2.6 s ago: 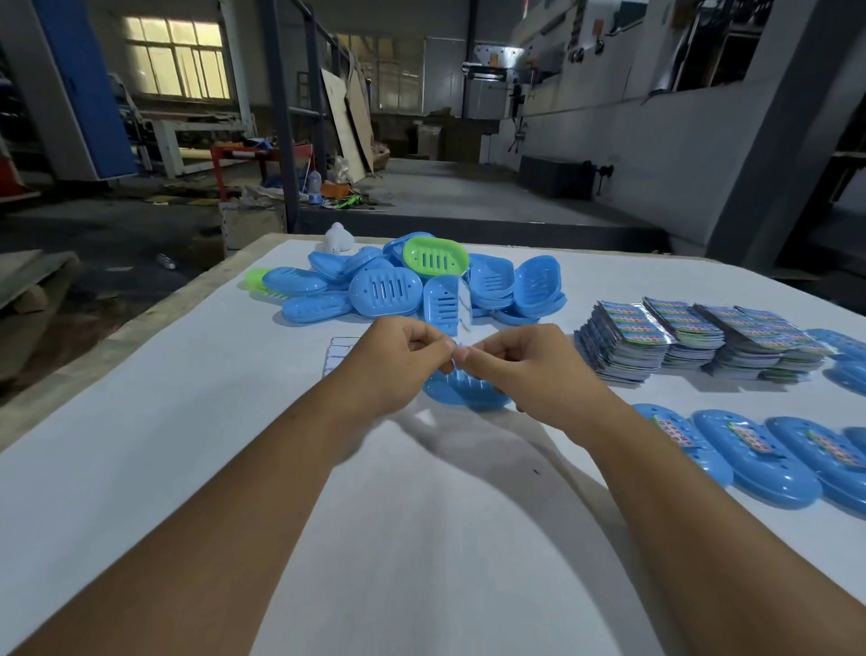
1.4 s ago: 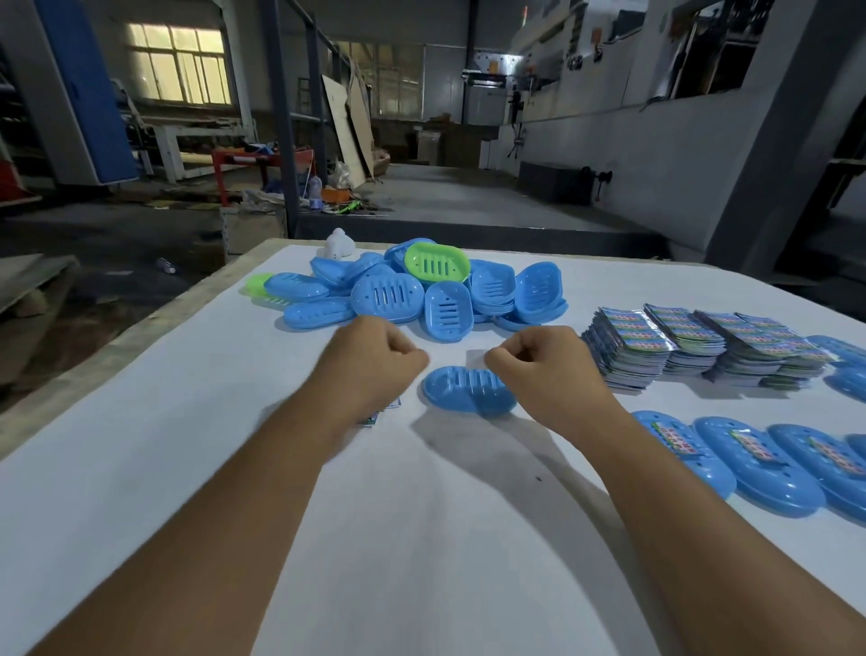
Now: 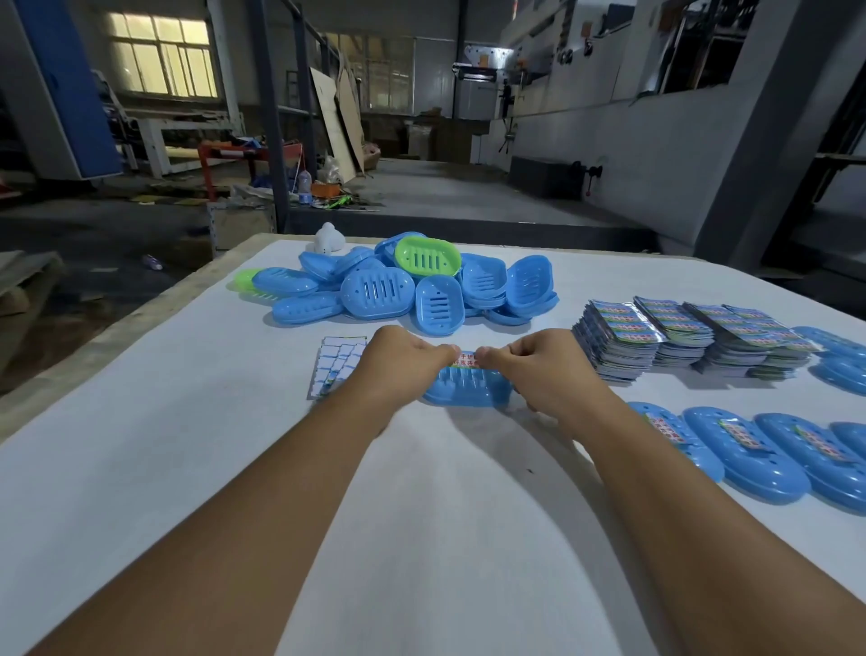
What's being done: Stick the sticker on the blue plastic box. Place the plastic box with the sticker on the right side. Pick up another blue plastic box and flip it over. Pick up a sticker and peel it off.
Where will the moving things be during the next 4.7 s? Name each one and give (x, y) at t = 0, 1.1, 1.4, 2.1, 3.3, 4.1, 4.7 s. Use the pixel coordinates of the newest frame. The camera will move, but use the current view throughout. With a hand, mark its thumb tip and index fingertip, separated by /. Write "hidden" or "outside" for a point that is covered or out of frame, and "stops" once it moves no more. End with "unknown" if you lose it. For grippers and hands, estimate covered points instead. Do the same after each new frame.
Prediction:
blue plastic soap box: (467, 384) (491, 403) (601, 464) (654, 452) stops
blue plastic soap box: (438, 304) (438, 304) (438, 304) (441, 301) (471, 388) (469, 389) (446, 391)
sticker sheet: (329, 381) (329, 381) (329, 381) (329, 381) (329, 381) (336, 339) (357, 343)
small colorful sticker: (465, 360) hidden hidden hidden hidden hidden (661, 434)
small colorful sticker: hidden hidden hidden hidden hidden (362, 394) (378, 373)
small colorful sticker: hidden hidden hidden hidden hidden (365, 409) (375, 389)
left hand: (459, 350)/(445, 373) (422, 335)/(422, 343) (431, 341)/(427, 346) (433, 333)/(441, 318) (366, 375)/(335, 361) (344, 358)/(320, 357) (369, 335)/(365, 352)
right hand: (480, 347)/(502, 380) (466, 402)/(460, 357) (539, 437)/(577, 434) (555, 381)/(535, 368) (470, 404)/(475, 358) (465, 408)/(473, 360) (400, 377)/(428, 333)

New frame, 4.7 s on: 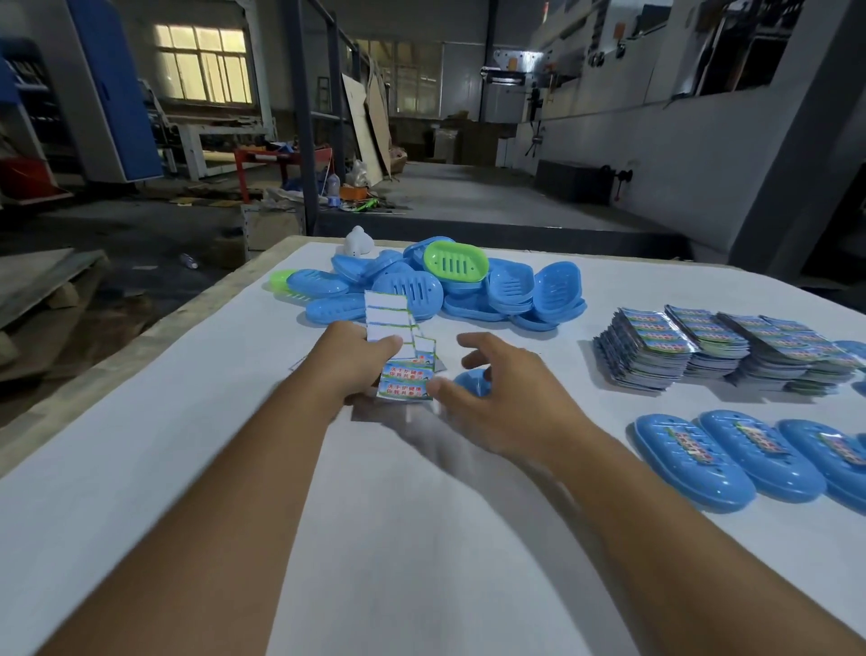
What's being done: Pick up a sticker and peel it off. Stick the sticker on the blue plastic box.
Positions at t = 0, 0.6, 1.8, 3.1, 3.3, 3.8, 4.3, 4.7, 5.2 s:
sticker sheet: (398, 345) (443, 359) (468, 348) hidden hidden hidden hidden (387, 384) (387, 384)
small colorful sticker: hidden (446, 346) (466, 349) (476, 335) (478, 333) (494, 340) (506, 344) (503, 364) (505, 382)
small colorful sticker: (406, 373) (448, 366) hidden hidden hidden hidden hidden hidden hidden
small colorful sticker: (403, 390) (451, 387) hidden hidden hidden hidden hidden hidden hidden
left hand: (399, 337)/(394, 353) (366, 336)/(336, 319) (457, 344)/(470, 348) (480, 338)/(481, 352) (475, 333)/(478, 342) (482, 333)/(478, 355) (490, 339)/(488, 353) (493, 347)/(484, 370) (485, 371)/(478, 378)
right hand: (430, 379)/(456, 337) (456, 358)/(478, 339) (472, 331)/(464, 357) (494, 340)/(489, 364) (482, 334)/(479, 366) (517, 330)/(522, 355) (525, 318)/(514, 337) (531, 358)/(554, 386) (517, 374)/(529, 383)

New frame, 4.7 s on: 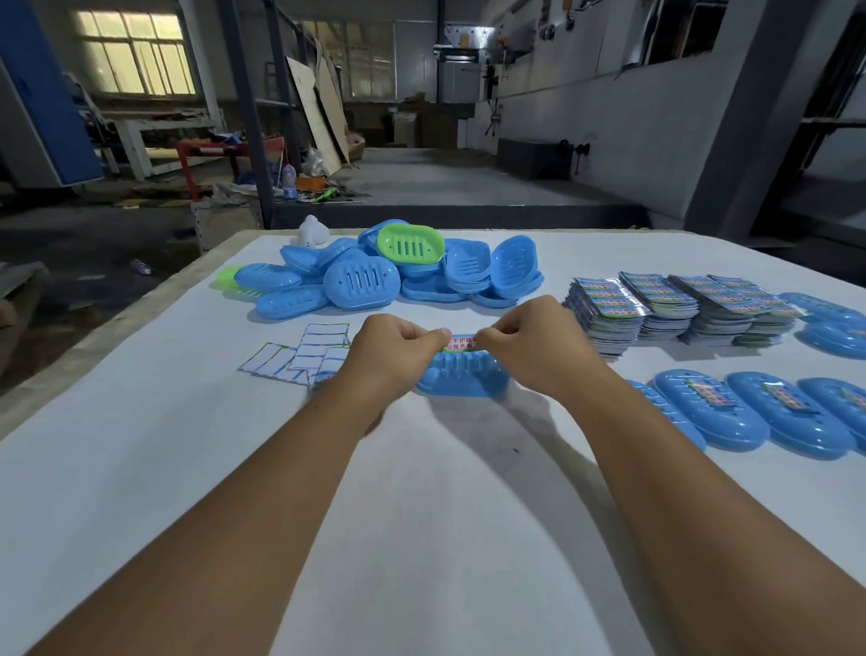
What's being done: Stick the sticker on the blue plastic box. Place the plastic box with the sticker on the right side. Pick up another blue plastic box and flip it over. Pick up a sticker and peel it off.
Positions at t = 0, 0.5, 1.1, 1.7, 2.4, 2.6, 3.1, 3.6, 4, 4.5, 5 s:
blue plastic soap box: (463, 375) (463, 375) (462, 383) (639, 432) hidden hidden hidden hidden hidden (645, 412) (645, 412)
blue plastic soap box: (361, 280) (361, 280) (361, 280) (361, 280) (361, 280) (361, 280) (367, 269) (457, 375) (446, 379) stops
sticker sheet: (325, 375) (325, 375) (325, 375) (325, 375) (325, 375) (325, 375) (325, 375) (335, 370) (341, 367) (345, 329) (420, 325)
small colorful sticker: (460, 344) (465, 362) (553, 388) (646, 416) hidden hidden hidden hidden hidden (637, 401) (637, 401)
small colorful sticker: hidden hidden hidden hidden hidden (339, 379) (339, 379) (343, 368) (347, 358) (352, 346) (429, 335)
small colorful sticker: hidden hidden hidden hidden hidden (338, 395) (338, 395) (341, 385) (343, 376) (347, 365) (434, 363)
left hand: (449, 328)/(442, 352) (444, 353)/(436, 360) (402, 313)/(408, 318) (405, 336)/(406, 340) (348, 337)/(313, 328) (338, 311)/(338, 271) (362, 291)/(347, 248) (444, 393)/(454, 329) (361, 369)/(320, 353) (359, 341)/(343, 320) (407, 339)/(402, 317)
right hand: (488, 335)/(512, 361) (476, 352)/(489, 361) (444, 380)/(437, 344) (589, 393)/(553, 371) (487, 364)/(486, 351) (479, 360)/(477, 348) (474, 348)/(472, 336) (504, 297)/(508, 295) (499, 301)/(503, 303) (469, 318)/(470, 314) (439, 330)/(436, 322)

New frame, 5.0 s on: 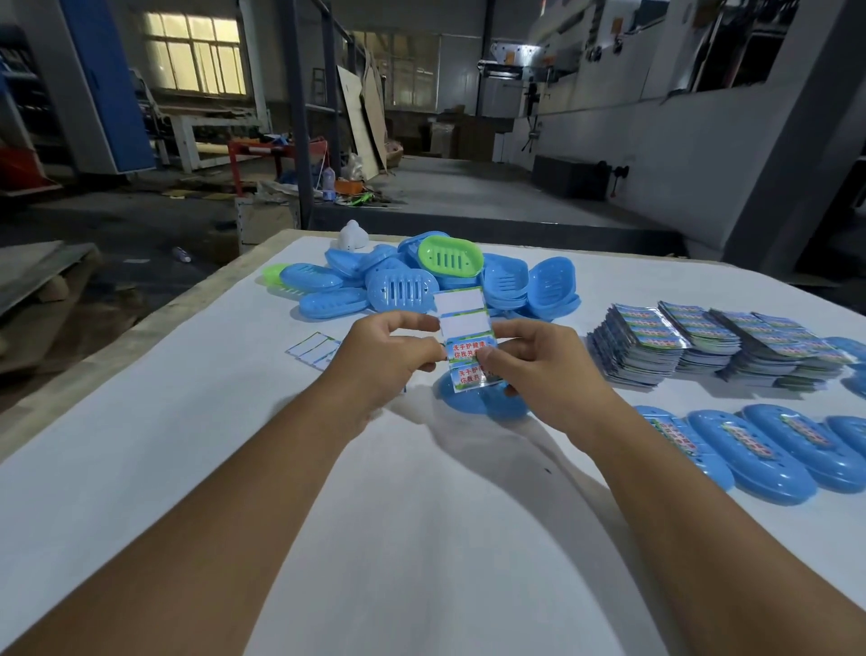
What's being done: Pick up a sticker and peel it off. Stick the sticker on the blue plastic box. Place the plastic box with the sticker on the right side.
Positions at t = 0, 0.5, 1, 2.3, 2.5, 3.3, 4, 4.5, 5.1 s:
blue plastic soap box: (483, 396) (483, 396) (483, 396) (483, 396) (483, 396) (483, 396) (489, 391) (629, 454) (674, 437)
sticker sheet: (467, 339) (469, 346) (456, 349) (362, 363) stops
small colorful sticker: (470, 349) (469, 355) (462, 361) (476, 352) (478, 351) (490, 368) (485, 380) (620, 443) hidden
small colorful sticker: (471, 376) (474, 384) (464, 387) hidden hidden (360, 376) stops
left hand: (446, 350)/(443, 329) (455, 361)/(447, 329) (450, 358)/(446, 337) (466, 344)/(475, 352) (469, 334)/(467, 343) (471, 363)/(465, 377) (453, 346)/(451, 346) (445, 350)/(446, 349) (409, 340)/(407, 343)
right hand: (478, 345)/(475, 336) (471, 354)/(486, 364) (477, 354)/(473, 380) (475, 346)/(477, 370) (488, 334)/(481, 355) (506, 362)/(521, 384) (477, 394)/(456, 356) (562, 433)/(610, 423) (556, 395)/(545, 381)

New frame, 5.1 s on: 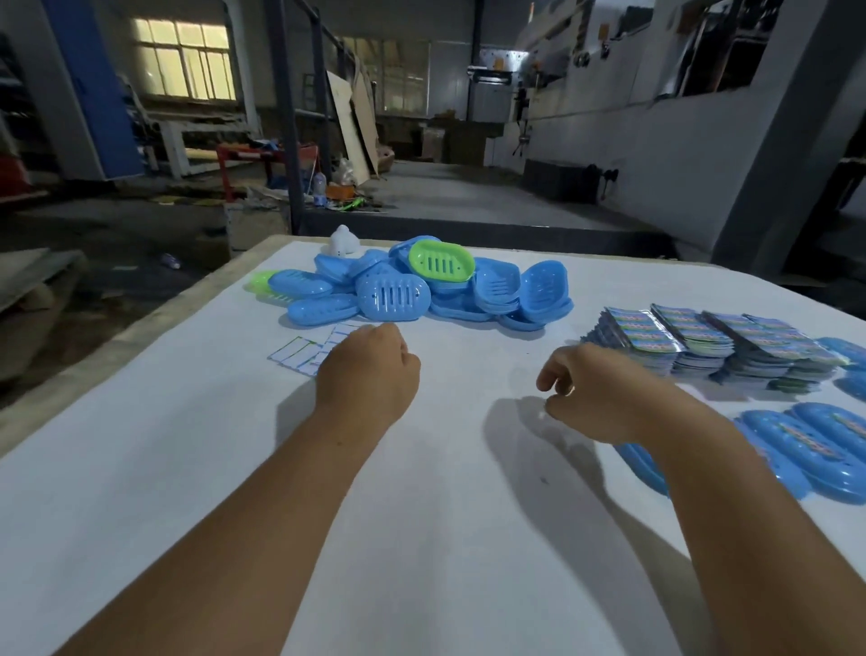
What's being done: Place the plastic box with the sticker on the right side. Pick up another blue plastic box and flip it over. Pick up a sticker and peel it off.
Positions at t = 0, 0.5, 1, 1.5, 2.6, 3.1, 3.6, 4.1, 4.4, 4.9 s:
blue plastic soap box: (392, 296) (392, 296) (394, 295) (468, 377) (465, 399) stops
sticker sheet: (350, 373) (350, 373) (350, 373) hidden (453, 327) (464, 329) (462, 332) (442, 329) (406, 342) (376, 354)
small colorful sticker: (349, 385) (349, 385) (349, 385) hidden (454, 366) (468, 363) (467, 364) (480, 362) (481, 370) (471, 366)
left hand: (400, 348)/(397, 351) (370, 294)/(346, 283) (383, 297)/(364, 288) (447, 362)/(434, 381) (446, 352)/(441, 352) (440, 359)/(452, 371) (447, 361)/(455, 372) (423, 357)/(429, 378) (373, 340)/(364, 368) (396, 351)/(389, 359)
right hand: (550, 401)/(539, 387) (491, 385)/(484, 375) (486, 379)/(482, 363) (467, 389)/(473, 338) (468, 353)/(464, 343) (481, 353)/(476, 340) (476, 354)/(494, 343) (491, 356)/(506, 379) (503, 366)/(526, 388) (492, 362)/(501, 383)

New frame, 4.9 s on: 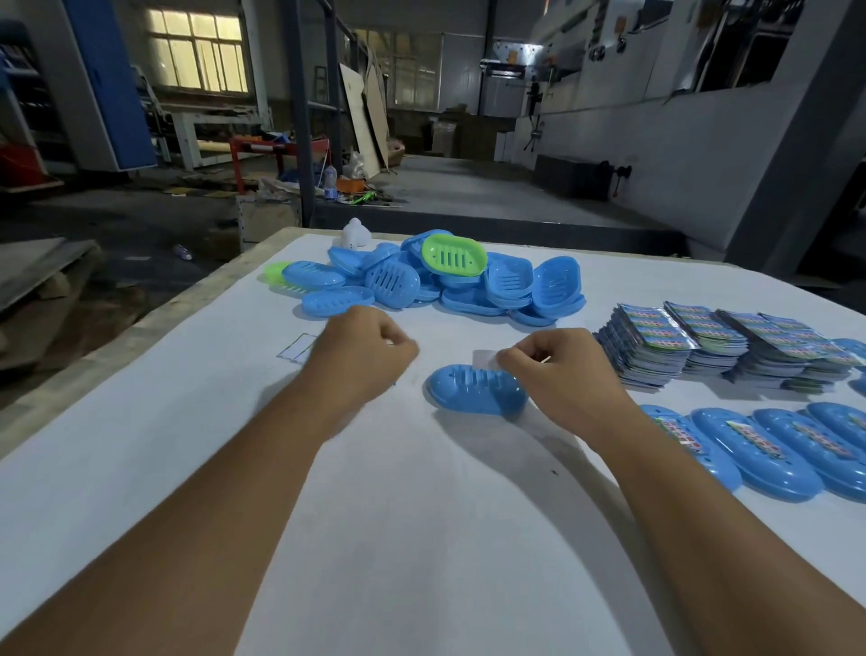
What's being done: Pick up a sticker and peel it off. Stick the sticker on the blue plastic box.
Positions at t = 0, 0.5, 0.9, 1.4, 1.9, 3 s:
blue plastic soap box: (476, 390) (476, 390) (476, 390) (476, 390) (476, 390) (675, 464)
sticker sheet: (393, 344) (362, 356) stops
small colorful sticker: (487, 358) (487, 349) (486, 341) (486, 348) (481, 376) hidden
left hand: (411, 343)/(403, 350) (486, 356)/(489, 361) (482, 343)/(480, 351) (472, 338)/(466, 351) (471, 368)/(457, 379) (457, 342)/(455, 348)
right hand: (506, 355)/(514, 377) (493, 357)/(502, 380) (479, 342)/(472, 361) (508, 348)/(513, 371) (490, 365)/(518, 389) (649, 416)/(621, 405)

